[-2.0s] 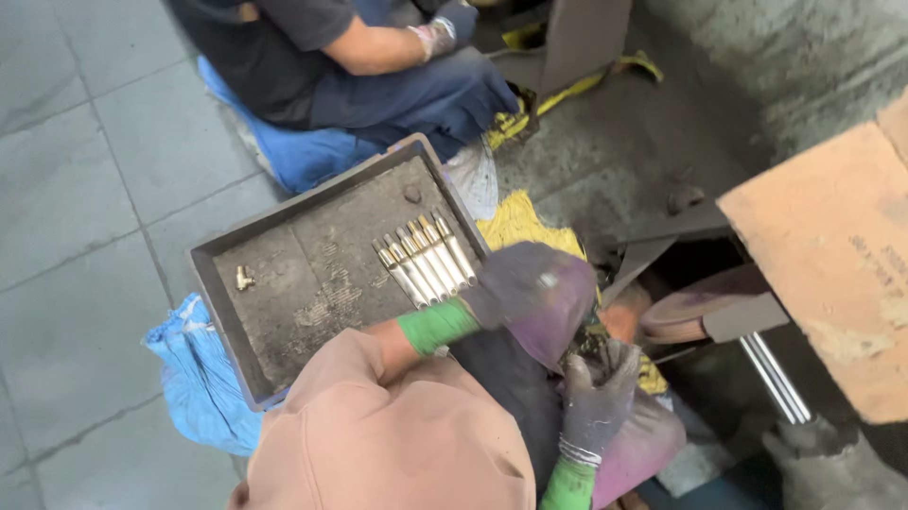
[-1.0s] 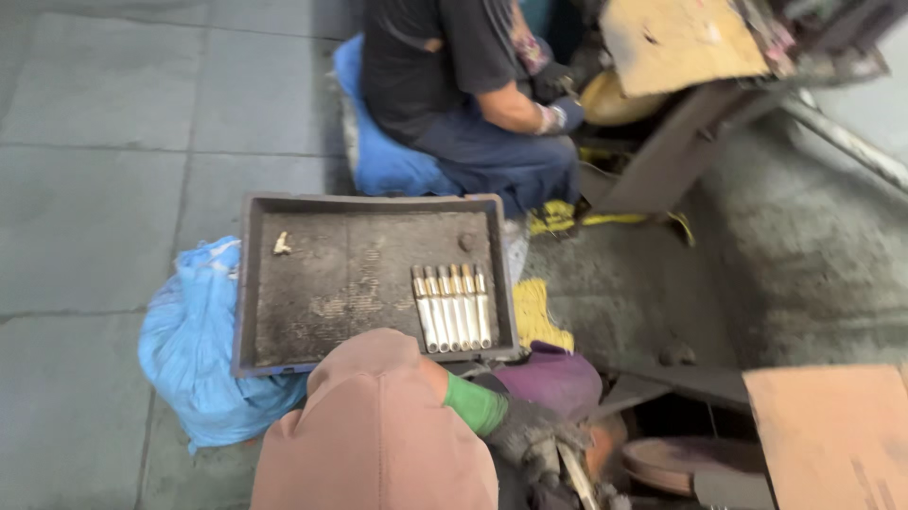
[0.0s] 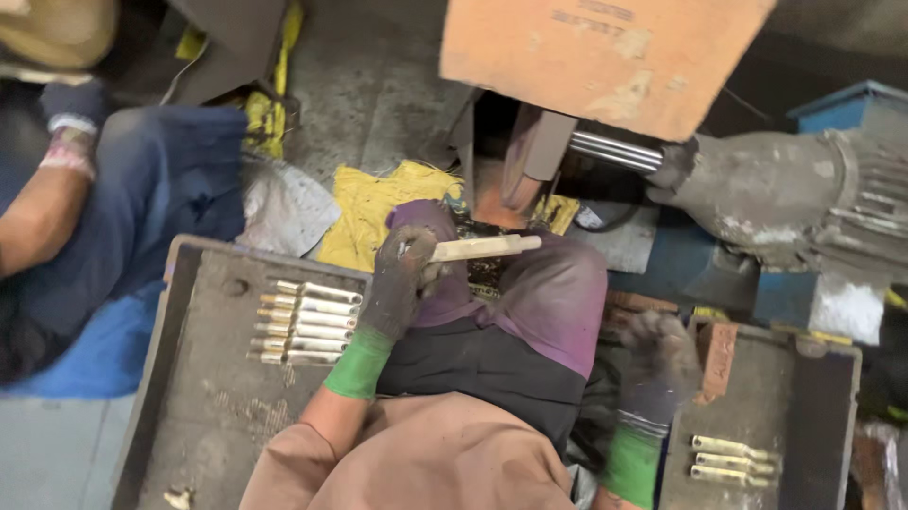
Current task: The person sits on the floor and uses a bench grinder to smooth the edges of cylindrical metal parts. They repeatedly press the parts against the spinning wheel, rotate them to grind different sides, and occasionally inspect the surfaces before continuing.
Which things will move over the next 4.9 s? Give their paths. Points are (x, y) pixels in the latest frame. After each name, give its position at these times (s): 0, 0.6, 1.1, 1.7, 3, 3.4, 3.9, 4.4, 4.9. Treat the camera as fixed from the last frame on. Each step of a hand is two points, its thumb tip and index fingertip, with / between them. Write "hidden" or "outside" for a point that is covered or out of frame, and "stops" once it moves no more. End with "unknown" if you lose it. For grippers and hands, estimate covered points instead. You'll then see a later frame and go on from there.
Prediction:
brass lever handle: (480, 248) (531, 234) (515, 213) (502, 206) (502, 210) (505, 211) (500, 207) (509, 216) (501, 207)
left hand: (429, 241)/(432, 241) (482, 211)/(487, 219) (485, 187)/(487, 192) (478, 179)/(479, 189) (463, 184)/(465, 185) (477, 188)/(477, 191) (480, 179)/(482, 188) (491, 196)/(492, 187) (486, 174)/(489, 186)
right hand: (677, 342)/(652, 341) (665, 295)/(659, 281) (553, 210)/(548, 229) (539, 208)/(522, 223) (576, 219)/(543, 217) (543, 216)/(533, 216) (532, 215)/(520, 216) (539, 220)/(528, 226) (528, 215)/(517, 216)

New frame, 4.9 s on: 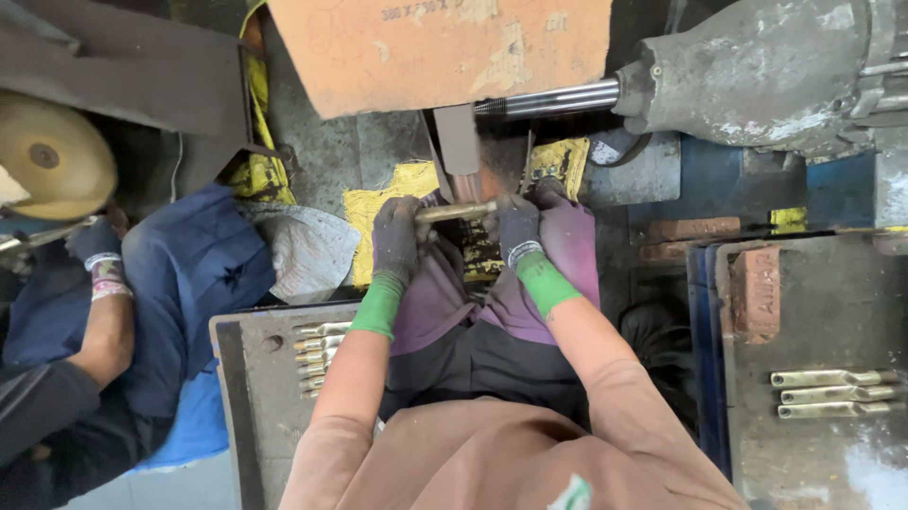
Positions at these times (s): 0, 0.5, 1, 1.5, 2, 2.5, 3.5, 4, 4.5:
brass lever handle: (457, 211) (476, 210) (463, 210) (460, 210) (469, 209) (448, 209) (474, 211) stops
left hand: (412, 198)/(421, 207) (430, 199)/(439, 200) (416, 192)/(430, 200) (413, 197)/(428, 202) (421, 196)/(438, 202) (402, 198)/(422, 206) (431, 198)/(446, 203) (439, 194)/(453, 198) (429, 199)/(438, 208)
right hand: (501, 197)/(491, 201) (523, 192)/(514, 203) (510, 194)/(501, 205) (510, 194)/(501, 204) (519, 192)/(509, 205) (499, 193)/(492, 203) (526, 194)/(515, 206) (532, 191)/(522, 205) (538, 189)/(529, 197)

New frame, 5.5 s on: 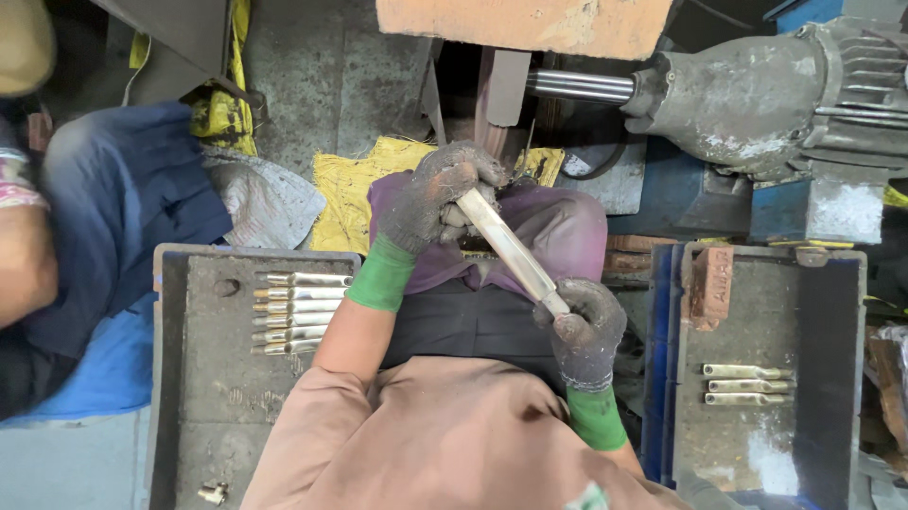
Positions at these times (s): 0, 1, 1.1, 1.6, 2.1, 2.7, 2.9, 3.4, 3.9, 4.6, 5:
brass lever handle: (511, 251) (499, 224) (496, 208) (484, 165) (457, 163) (485, 165) (465, 167) (490, 168) (484, 172) (478, 171) (485, 176)
left hand: (468, 170)/(490, 178) (448, 176)/(461, 188) (443, 168)/(453, 179) (442, 137)/(448, 147) (415, 145)/(422, 149) (442, 141)/(450, 150) (422, 140)/(430, 150) (447, 145)/(458, 150) (441, 157)/(450, 163) (437, 151)/(444, 157) (445, 160)/(454, 169)
right hand: (563, 321)/(561, 290) (561, 249)/(563, 240) (556, 223)/(548, 218) (539, 158)/(526, 171) (506, 154)/(495, 164) (539, 156)/(523, 168) (516, 161)/(506, 169) (543, 157)/(529, 168) (533, 160)/(517, 169) (526, 160)/(514, 170) (532, 163)/(522, 177)

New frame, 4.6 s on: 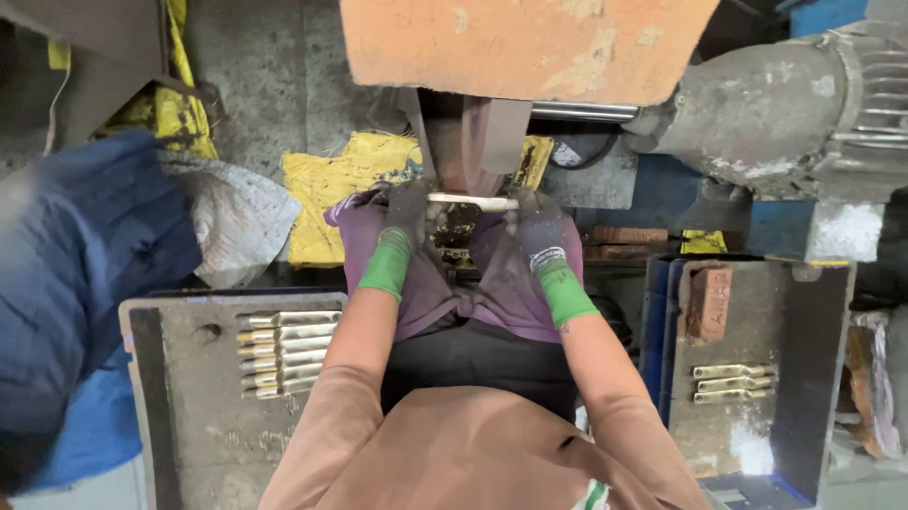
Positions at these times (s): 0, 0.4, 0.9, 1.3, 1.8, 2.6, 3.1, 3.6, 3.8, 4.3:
brass lever handle: (472, 201) (480, 205) (466, 200) (474, 209) (505, 264) (517, 304) (509, 306) (485, 279) (479, 241) (458, 203)
reddish-brown polishing compound bar: (708, 302) (708, 302) (708, 302) (708, 302) (708, 302) (716, 275) (717, 315) (617, 288) (564, 266) (478, 240)
left hand: (426, 179)/(434, 185) (435, 187)/(445, 196) (419, 185)/(427, 190) (425, 189)/(434, 199) (443, 247)/(447, 237) (442, 277)/(455, 264) (453, 303)/(449, 280) (427, 270)/(426, 258) (423, 229)/(425, 226) (434, 193)/(435, 192)
right hand: (526, 190)/(512, 198) (532, 191)/(520, 204) (516, 186)/(506, 201) (527, 196)/(516, 205) (710, 280)/(731, 280) (692, 288)/(727, 292) (730, 332)/(729, 300) (641, 309)/(624, 272) (587, 279)/(567, 251) (479, 226)/(475, 213)

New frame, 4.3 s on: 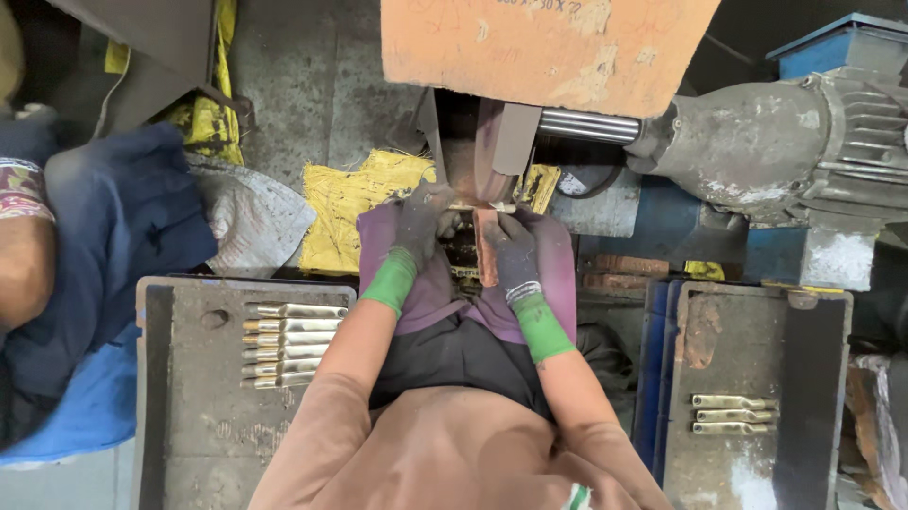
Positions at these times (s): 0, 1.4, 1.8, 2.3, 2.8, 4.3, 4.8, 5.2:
brass lever handle: (471, 205) (481, 208) (487, 210) (488, 210) (483, 205) (496, 229) (504, 223) (531, 251)
reddish-brown polishing compound bar: (488, 246) (503, 245) (514, 239) (507, 249) (492, 236) (602, 268) (723, 316) (709, 331)
left hand: (450, 192)/(451, 193) (461, 196)/(465, 204) (458, 201)/(461, 201) (456, 200)/(458, 198) (460, 202)/(457, 195) (458, 223)/(456, 213) (461, 212)/(464, 212) (486, 266)/(491, 253)
right hand: (489, 228)/(487, 218) (513, 225)/(519, 211) (529, 225)/(528, 213) (531, 231)/(507, 233) (504, 220)/(500, 205) (640, 264)/(625, 243) (709, 312)/(742, 317) (526, 294)/(517, 280)

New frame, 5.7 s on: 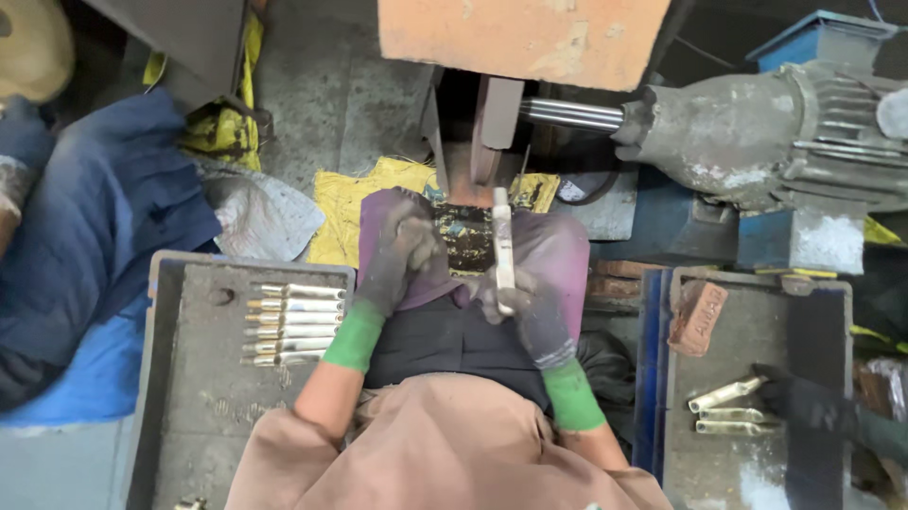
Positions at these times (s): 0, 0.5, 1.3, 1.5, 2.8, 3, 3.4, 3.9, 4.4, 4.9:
brass lever handle: (502, 249) (496, 260) (509, 201) (511, 203) (504, 199) (497, 201) (478, 192) (507, 201) (476, 197) (510, 199)
left hand: (417, 232)/(421, 210) (447, 224)/(455, 225) (466, 197)/(465, 177) (468, 207)/(464, 180) (450, 169)/(462, 179) (441, 173)/(454, 183) (418, 164)/(435, 173) (448, 171)/(460, 182) (416, 171)/(430, 176) (453, 169)/(456, 173)
right hand: (503, 289)/(490, 278) (551, 271)/(536, 262) (551, 185)/(541, 194) (550, 183)/(540, 191) (545, 186)/(533, 195) (534, 184)/(524, 194) (517, 180)/(505, 188) (548, 187)/(538, 194) (512, 188)/(501, 192) (549, 182)/(538, 194)

